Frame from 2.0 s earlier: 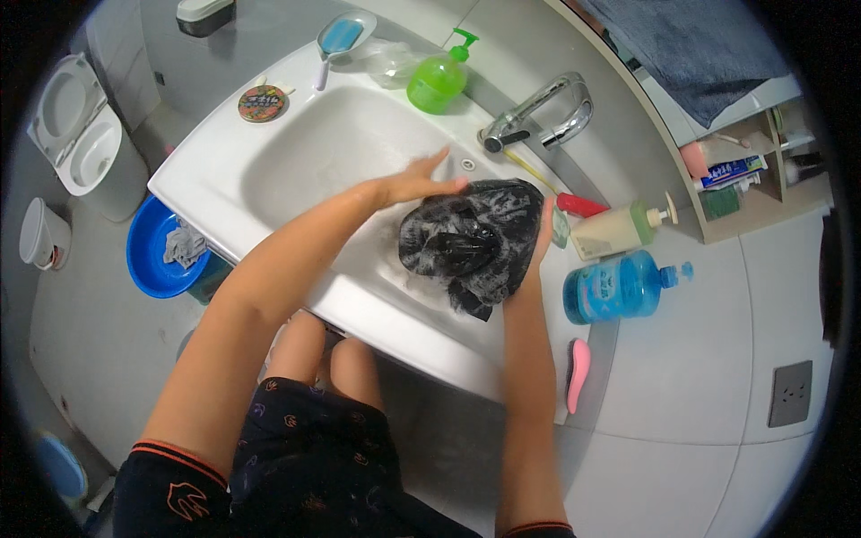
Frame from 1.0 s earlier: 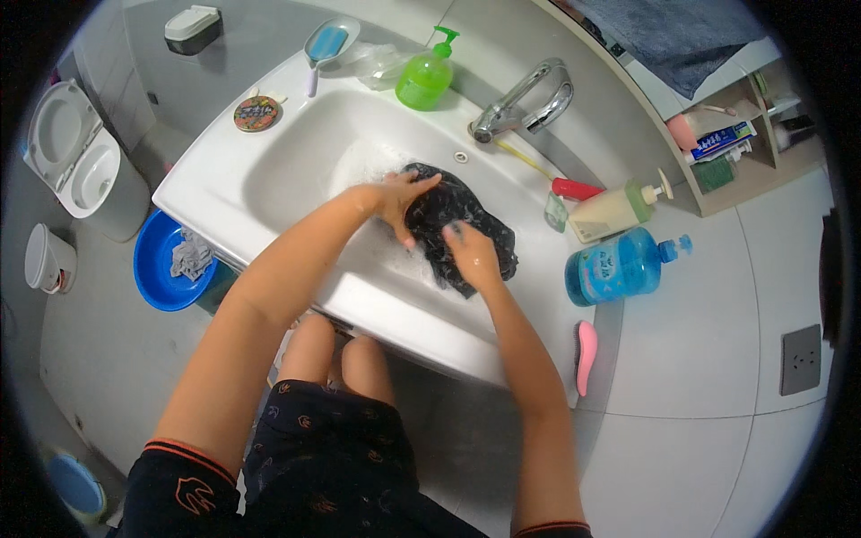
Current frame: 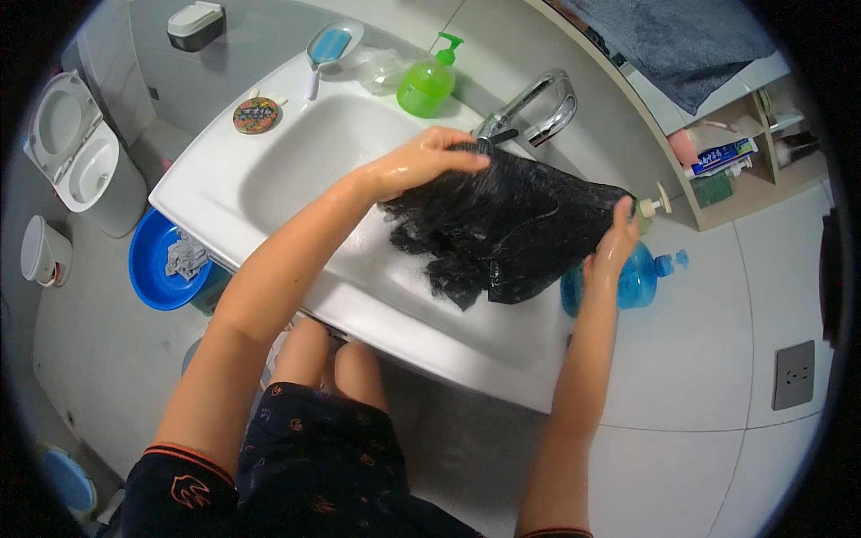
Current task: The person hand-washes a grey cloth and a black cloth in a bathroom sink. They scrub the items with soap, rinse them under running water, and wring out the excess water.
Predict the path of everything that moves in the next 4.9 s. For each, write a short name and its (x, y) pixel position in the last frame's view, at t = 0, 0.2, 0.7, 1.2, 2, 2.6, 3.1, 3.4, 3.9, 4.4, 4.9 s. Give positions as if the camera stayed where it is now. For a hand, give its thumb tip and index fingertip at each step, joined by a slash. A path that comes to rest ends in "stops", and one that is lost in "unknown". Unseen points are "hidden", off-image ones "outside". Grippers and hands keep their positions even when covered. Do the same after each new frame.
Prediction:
black cloth: (504, 222) (474, 233) (466, 226) (508, 139) (404, 217) (353, 195) (376, 221) (383, 204) (358, 189) (391, 203) (389, 188)
left hand: (489, 162)/(488, 166) (494, 166)/(491, 167) (393, 279)/(418, 198) (434, 202)/(433, 200) (378, 142)/(372, 121) (421, 230)/(418, 206) (408, 202)/(403, 198) (443, 247)/(458, 220) (430, 212)/(434, 205) (453, 203)/(429, 215) (422, 161)/(443, 188)
right hand: (623, 197)/(617, 189) (534, 216)/(537, 193) (501, 190)/(519, 163) unknown

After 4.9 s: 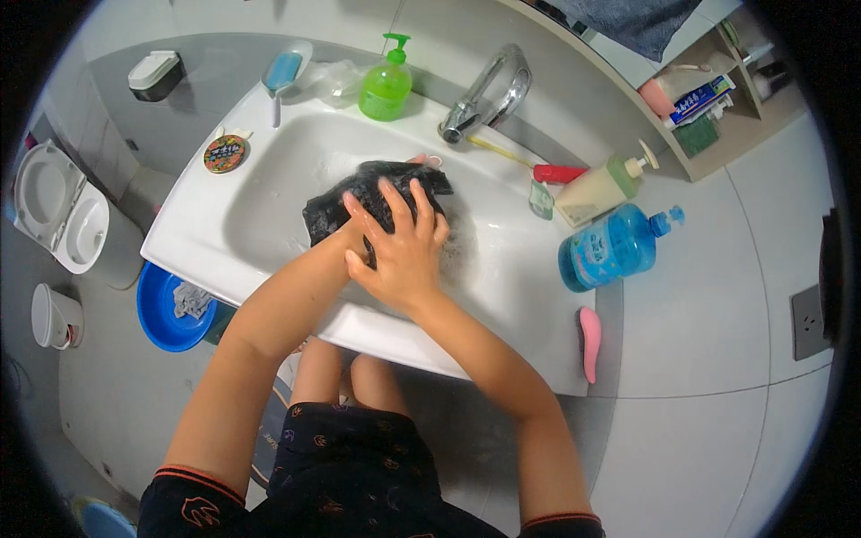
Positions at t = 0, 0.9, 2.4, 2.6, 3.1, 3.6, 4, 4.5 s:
black cloth: (370, 199) (370, 221) (390, 238) (392, 213) (392, 232) (419, 216) (405, 215) (408, 223)
left hand: (400, 165)/(426, 187) (421, 189)/(411, 183) (410, 168)/(417, 191) (415, 171)/(430, 184) (420, 192)/(435, 202) (429, 179)/(421, 167) (437, 264)/(428, 260) (395, 202)/(377, 198)
right hand: (357, 250)/(359, 202) (431, 250)/(444, 221) (441, 228)/(423, 198) (398, 250)/(368, 233) (392, 245)/(397, 220) (468, 204)/(484, 189) (429, 239)/(457, 201) (439, 253)/(462, 239)

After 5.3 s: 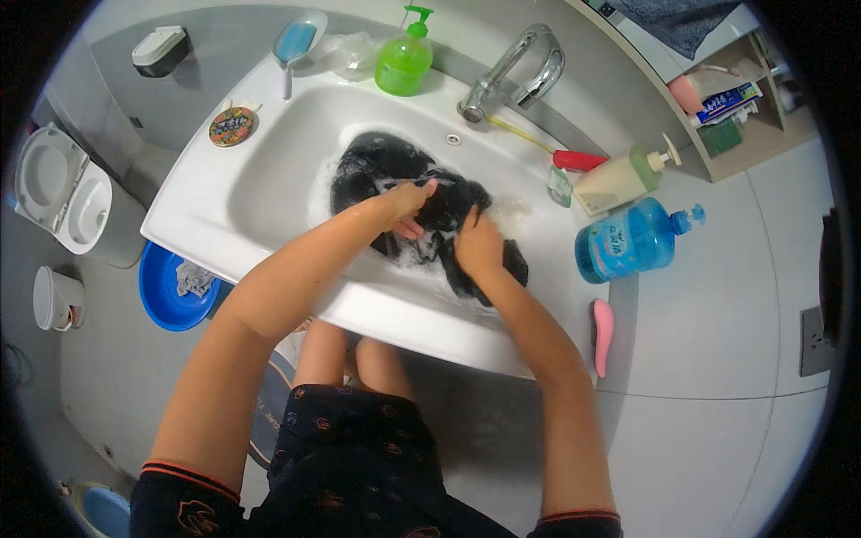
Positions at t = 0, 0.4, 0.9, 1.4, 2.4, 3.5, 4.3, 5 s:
black cloth: (430, 208) (422, 208) (407, 206) (438, 210) (408, 214) (442, 221) (525, 180) (519, 199)
left hand: (435, 181)/(414, 194) (435, 163)/(406, 184) (429, 175)/(447, 176) (430, 181)/(410, 161) (418, 144)/(418, 166) (441, 203)/(438, 149) (436, 87)/(440, 98) (473, 178)/(471, 162)
right hand: (459, 237)/(472, 209) (464, 216)/(462, 188) (401, 225)/(409, 197) (476, 214)/(495, 202) (439, 206)/(426, 182) (465, 206)/(469, 182) (633, 169)/(651, 131) (619, 140)/(617, 90)

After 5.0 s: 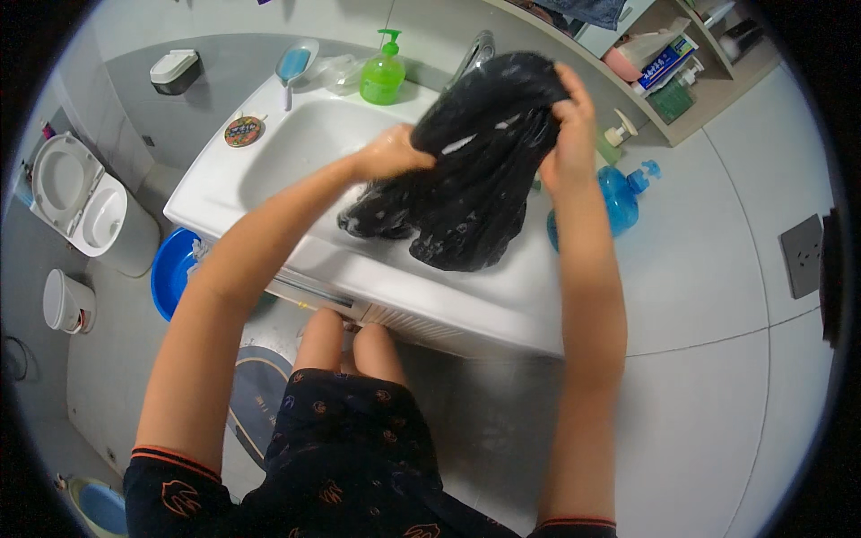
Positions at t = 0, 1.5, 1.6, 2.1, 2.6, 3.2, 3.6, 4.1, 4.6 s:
black cloth: (474, 168) (427, 141) (422, 161) (383, 201) (388, 188) (455, 174) (445, 174) (386, 203) (394, 216)
left hand: (438, 159)/(438, 149) (370, 112)/(396, 120) (380, 126)/(390, 131) (403, 242)/(426, 190) (404, 203)/(421, 166) (406, 222)/(423, 158) (412, 154)/(411, 147) (398, 204)/(388, 177) (398, 187)/(392, 185)
right hand: (542, 102)/(536, 65) (502, 141)/(495, 122) (491, 182)/(484, 176) (429, 238)/(434, 203) (430, 204)/(439, 186) (500, 145)/(492, 114) (513, 166)/(496, 154) (402, 219)/(420, 202) (418, 200)/(429, 194)

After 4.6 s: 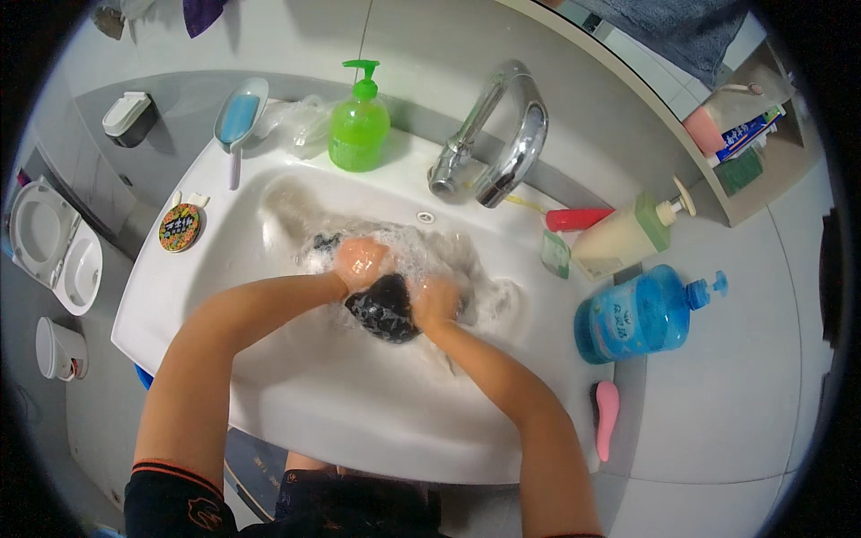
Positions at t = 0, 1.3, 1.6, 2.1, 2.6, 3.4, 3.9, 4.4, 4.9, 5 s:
black cloth: (386, 296) (384, 291) (392, 279) (414, 327) (413, 300) (396, 284) (330, 297) (338, 298) stops
left hand: (389, 260)/(382, 256) (400, 263)/(384, 252) (405, 249)/(382, 249) (399, 346)/(405, 317) (398, 331)/(402, 304) (397, 219)/(392, 214) (374, 305)/(371, 283) (361, 311)/(345, 300) stops
right hand: (414, 277)/(427, 267) (411, 275)/(417, 278) (412, 260)/(424, 262) (429, 269)/(431, 255) (409, 322)/(415, 313) (430, 214)/(418, 220) (423, 290)/(414, 277) (432, 292)/(425, 286) (429, 280)/(427, 266) (427, 278)/(425, 264)

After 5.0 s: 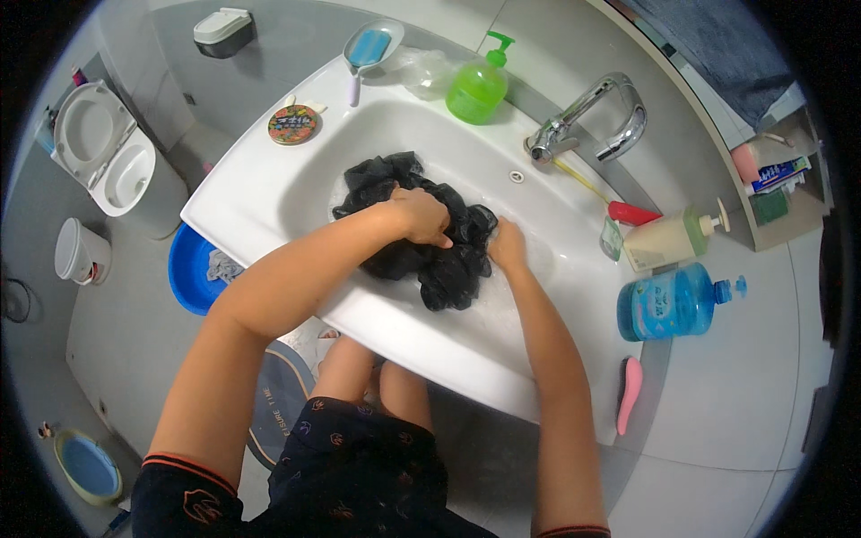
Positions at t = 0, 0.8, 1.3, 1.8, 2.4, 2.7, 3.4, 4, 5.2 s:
right hand: (492, 240)/(493, 227) (484, 229)/(474, 221) (475, 294)/(478, 268) (448, 297)/(455, 257) (451, 304)/(454, 273) (451, 303)/(454, 271) (451, 303)/(454, 272) (552, 200)/(557, 189) (470, 171)/(486, 180)

